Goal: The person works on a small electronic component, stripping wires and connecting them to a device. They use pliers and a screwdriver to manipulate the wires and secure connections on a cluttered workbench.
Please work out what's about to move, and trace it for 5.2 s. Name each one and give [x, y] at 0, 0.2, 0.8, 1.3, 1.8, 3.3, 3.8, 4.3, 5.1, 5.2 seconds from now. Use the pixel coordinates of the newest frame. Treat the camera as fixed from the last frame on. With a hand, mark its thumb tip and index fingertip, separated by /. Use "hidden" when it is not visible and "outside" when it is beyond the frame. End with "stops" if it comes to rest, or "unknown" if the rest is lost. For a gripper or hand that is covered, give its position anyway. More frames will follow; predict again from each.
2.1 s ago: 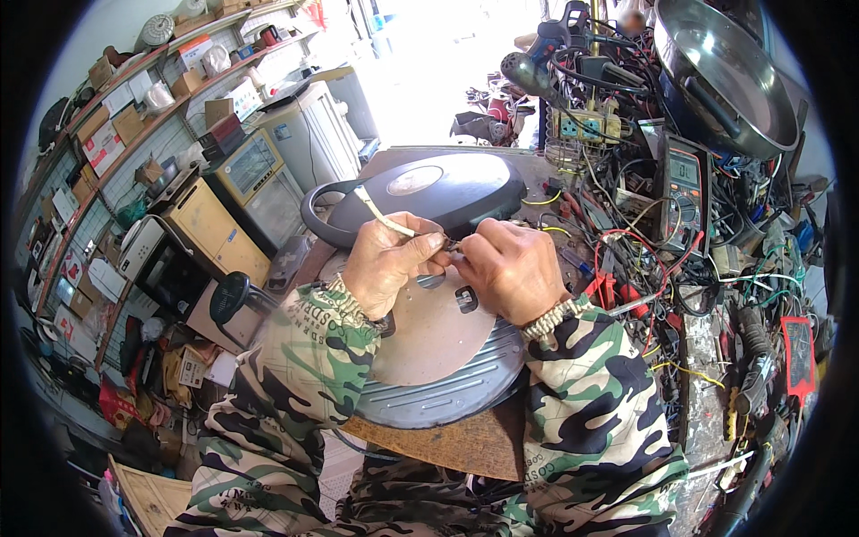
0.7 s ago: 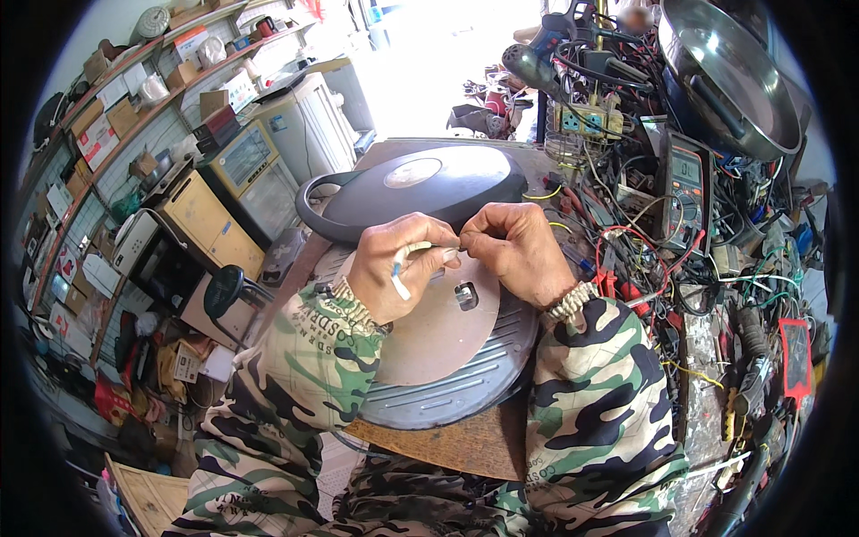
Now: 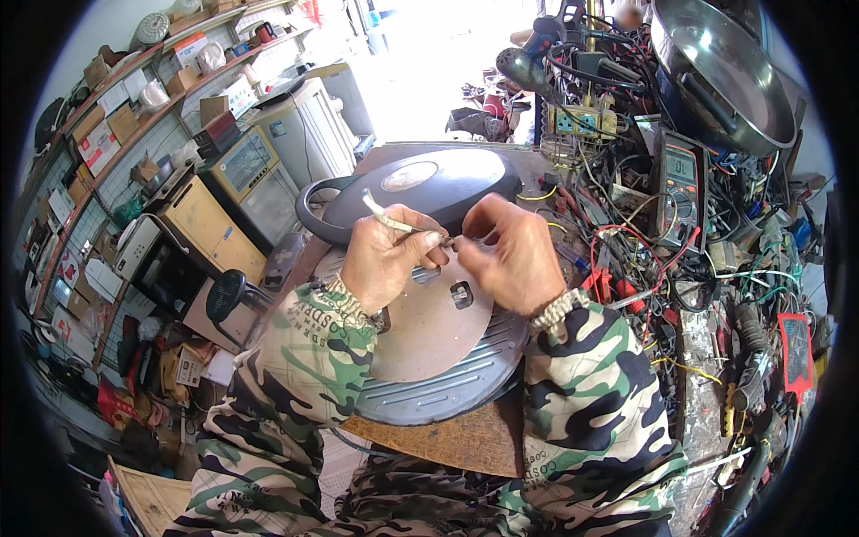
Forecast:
white sleeved wire: [391, 223] [378, 226] [394, 228] [413, 256] [414, 246] [405, 242] [399, 254] [431, 299] [388, 218] [384, 220]
left hand: [436, 236]/[436, 235] [429, 239]/[430, 239] [438, 242]/[439, 241] [440, 254]/[441, 247] [433, 246]/[433, 241] [437, 254]/[441, 247] [433, 260]/[438, 245] [446, 266]/[451, 253] [432, 232]/[441, 236] [431, 235]/[439, 238]
right hand: [462, 244]/[471, 235] [454, 264]/[465, 252] [466, 249]/[466, 238] [464, 242]/[466, 238] [460, 244]/[466, 237] [461, 237]/[465, 233] [457, 239]/[461, 236] [465, 241]/[465, 239] [443, 269]/[460, 250] [443, 271]/[455, 253]

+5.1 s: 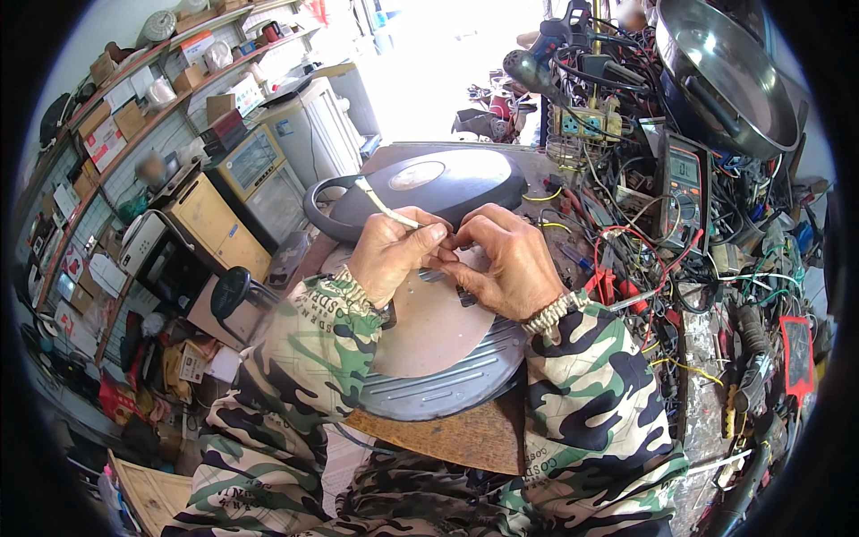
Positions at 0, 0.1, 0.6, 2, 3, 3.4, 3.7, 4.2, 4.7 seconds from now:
white sleeved wire: [391, 213] [387, 216] [385, 218] [388, 240] [382, 220] [377, 214] [386, 209] [382, 211] [382, 227]
left hand: [436, 229]/[444, 233] [434, 231]/[442, 235] [430, 231]/[438, 235] [438, 253]/[444, 251] [431, 232]/[438, 232] [431, 231]/[439, 228] [435, 229]/[443, 229] [430, 230]/[438, 231] [438, 241]/[445, 236]
right hand: [446, 266]/[464, 247] [446, 268]/[458, 250] [452, 263]/[456, 255] [456, 246]/[454, 244] [464, 251]/[464, 243] [451, 256]/[463, 240] [453, 256]/[463, 244] [455, 265]/[456, 252] [460, 238]/[458, 239]

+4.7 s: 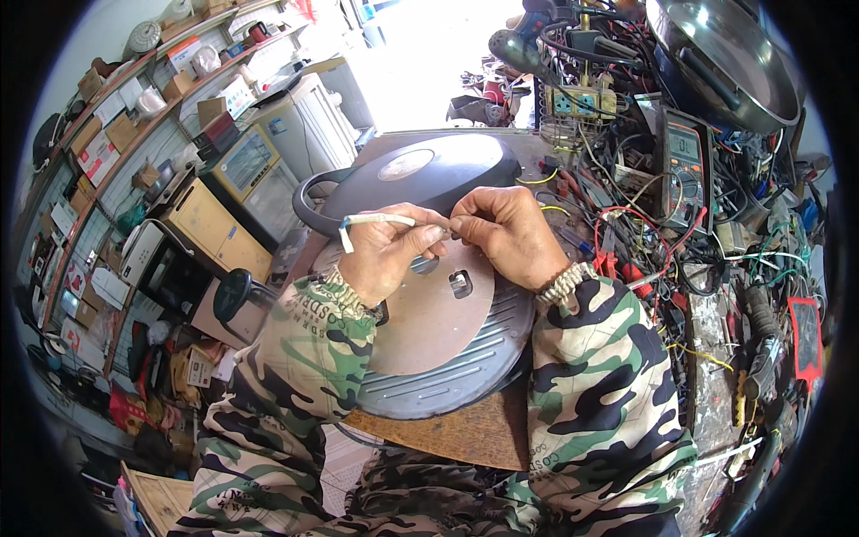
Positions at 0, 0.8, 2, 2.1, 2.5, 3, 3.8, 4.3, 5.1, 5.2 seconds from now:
white sleeved wire: [377, 217] [394, 233] [382, 194] [382, 193] [383, 199] [394, 205] [391, 197] [383, 187] stops
left hand: [435, 229]/[443, 224] [443, 237]/[449, 225] [425, 211]/[435, 219] [427, 212]/[437, 217] [429, 223]/[439, 223] [430, 220]/[442, 227] [430, 217]/[445, 222] [417, 207]/[432, 214] stops
right hand: [458, 225]/[456, 226] [468, 224]/[462, 222] [451, 232]/[456, 226] [453, 226]/[456, 220] [448, 235]/[455, 230] [450, 236]/[460, 229] [466, 217]/[465, 221] [464, 233]/[465, 219] [455, 247]/[458, 232] [452, 241]/[461, 228]

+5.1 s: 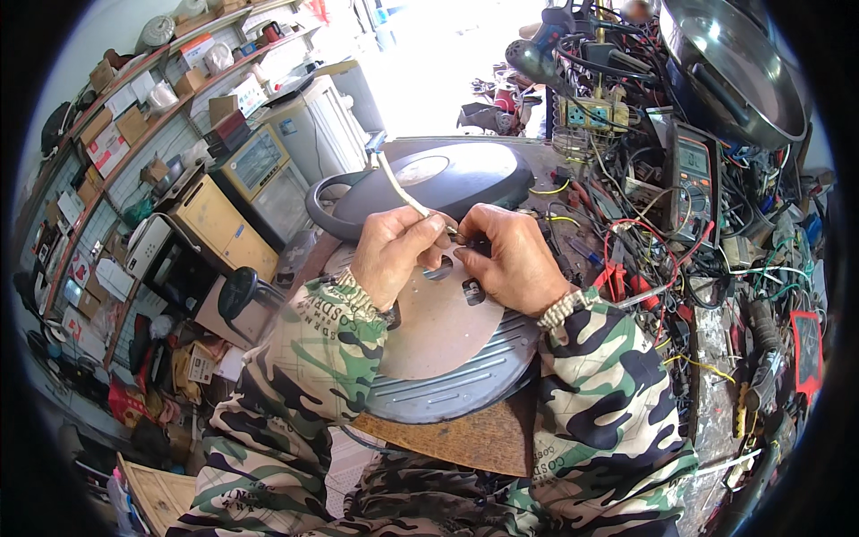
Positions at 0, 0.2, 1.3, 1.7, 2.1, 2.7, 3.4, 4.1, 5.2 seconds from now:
right hand: [467, 255]/[471, 240] [465, 249]/[474, 236] [477, 227]/[470, 227] [473, 254]/[469, 243] [469, 247]/[473, 239] [474, 221]/[474, 217] [474, 251]/[474, 245] [464, 232]/[466, 239] [465, 242]/[469, 246]

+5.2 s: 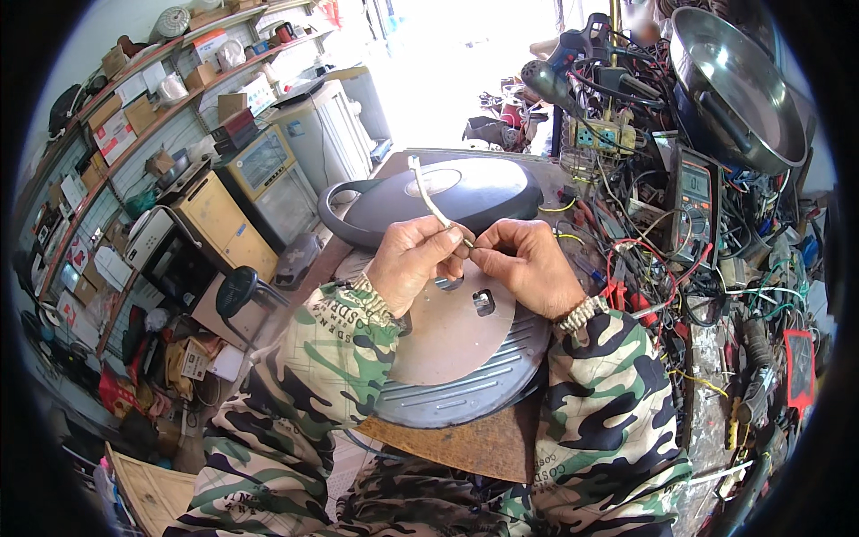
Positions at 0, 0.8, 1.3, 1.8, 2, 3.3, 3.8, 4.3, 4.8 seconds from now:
white sleeved wire: [429, 203] [435, 218] [437, 225] [440, 230] [450, 232] [445, 229] [442, 233] [424, 237] [415, 248]
left hand: [455, 231]/[467, 238] [428, 206]/[438, 211] [449, 227]/[456, 227] [454, 238]/[461, 231] [434, 219]/[436, 205] [443, 227]/[450, 221] [397, 204]/[395, 183] [356, 187]/[378, 188] [360, 186]/[379, 192]
right hand: [477, 253]/[480, 258] [482, 243]/[486, 240] [479, 248]/[479, 242] [477, 252]/[479, 241] [476, 251]/[480, 239] [491, 249]/[485, 240] [494, 254]/[489, 241] [646, 161]/[641, 156] [732, 136]/[724, 149]

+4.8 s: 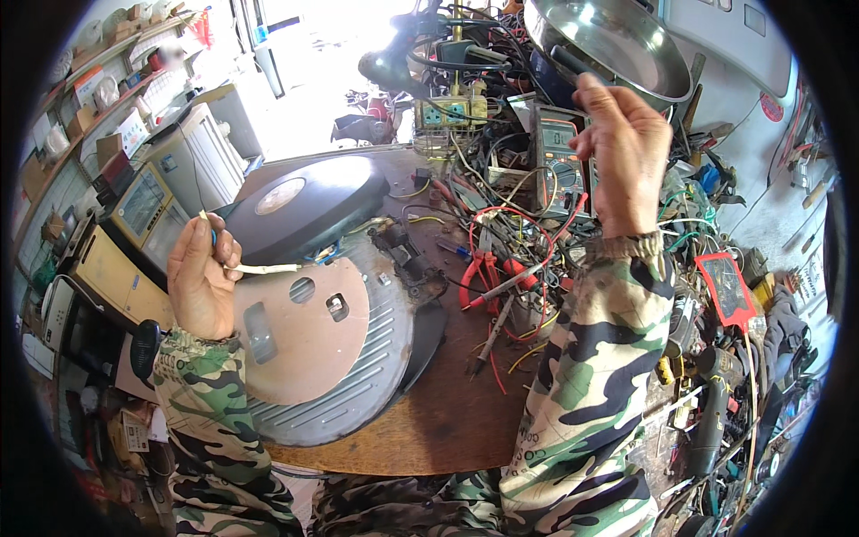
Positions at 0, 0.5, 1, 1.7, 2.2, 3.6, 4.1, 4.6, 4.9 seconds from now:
white sleeved wire: [262, 268] [287, 266] [292, 273] [329, 282] [362, 277] stops
multimeter probe with red lead: [505, 286] [505, 286] [513, 290] [467, 308] [432, 296] [332, 300] [323, 305] stops
multimeter probe with black lead: [495, 330] [495, 330] [495, 330] [468, 323] [483, 285] [378, 292] [371, 294] stops
left hand: [198, 220]/[218, 221] [236, 216]/[256, 207] [259, 225]/[278, 219] [298, 256]/[313, 243] [328, 290]/[335, 271] [329, 319]/[335, 300] [334, 317]/[342, 298] stops
right hand: [580, 80]/[574, 95] [532, 203]/[558, 209] [531, 244]/[536, 259] [483, 284]/[510, 294] [515, 216]/[510, 220] [424, 253]/[431, 234] stops

